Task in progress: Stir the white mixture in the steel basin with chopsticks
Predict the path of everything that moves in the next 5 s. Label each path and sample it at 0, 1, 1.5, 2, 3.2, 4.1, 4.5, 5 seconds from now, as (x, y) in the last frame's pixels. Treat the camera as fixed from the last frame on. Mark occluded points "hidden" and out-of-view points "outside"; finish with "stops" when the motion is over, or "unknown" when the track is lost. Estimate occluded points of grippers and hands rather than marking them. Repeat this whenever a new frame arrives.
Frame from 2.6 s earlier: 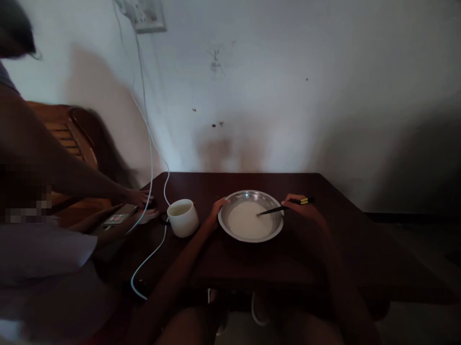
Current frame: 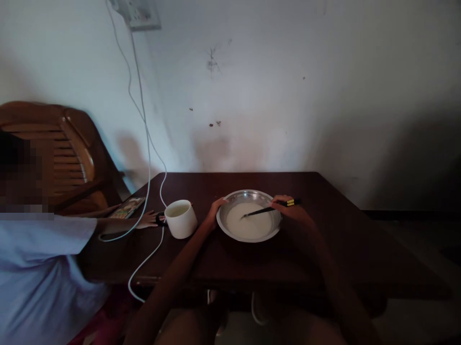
pair of black chopsticks with gold bands: (271, 209) (276, 215) (271, 208) (284, 206) (271, 213) (283, 207) (283, 210) (270, 212)

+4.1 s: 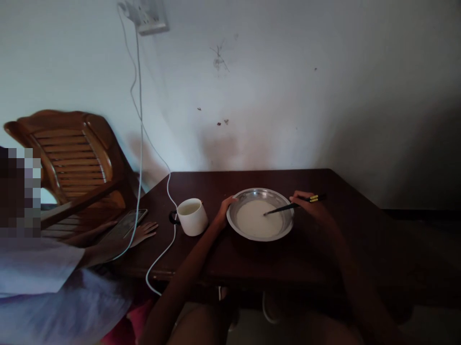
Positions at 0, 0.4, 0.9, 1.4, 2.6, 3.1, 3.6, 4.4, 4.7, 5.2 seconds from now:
pair of black chopsticks with gold bands: (292, 205) (293, 209) (280, 210) (290, 205) (279, 211) (291, 204) (287, 212) (286, 212) (288, 210) (279, 208)

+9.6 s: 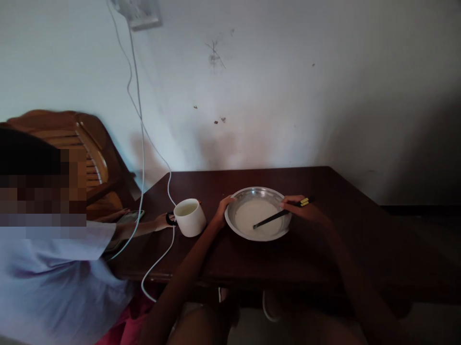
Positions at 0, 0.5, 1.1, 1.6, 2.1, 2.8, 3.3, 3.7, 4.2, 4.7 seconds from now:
pair of black chopsticks with gold bands: (283, 213) (289, 202) (284, 202) (286, 212) (286, 201) (282, 204) (292, 205) (288, 211) (281, 205) (289, 206)

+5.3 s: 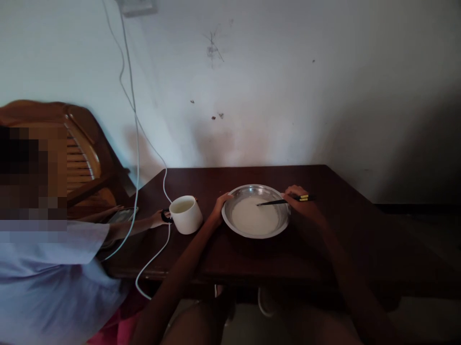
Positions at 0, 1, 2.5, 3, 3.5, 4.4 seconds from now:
pair of black chopsticks with gold bands: (285, 201) (281, 203) (281, 202) (287, 211) (277, 204) (279, 208)

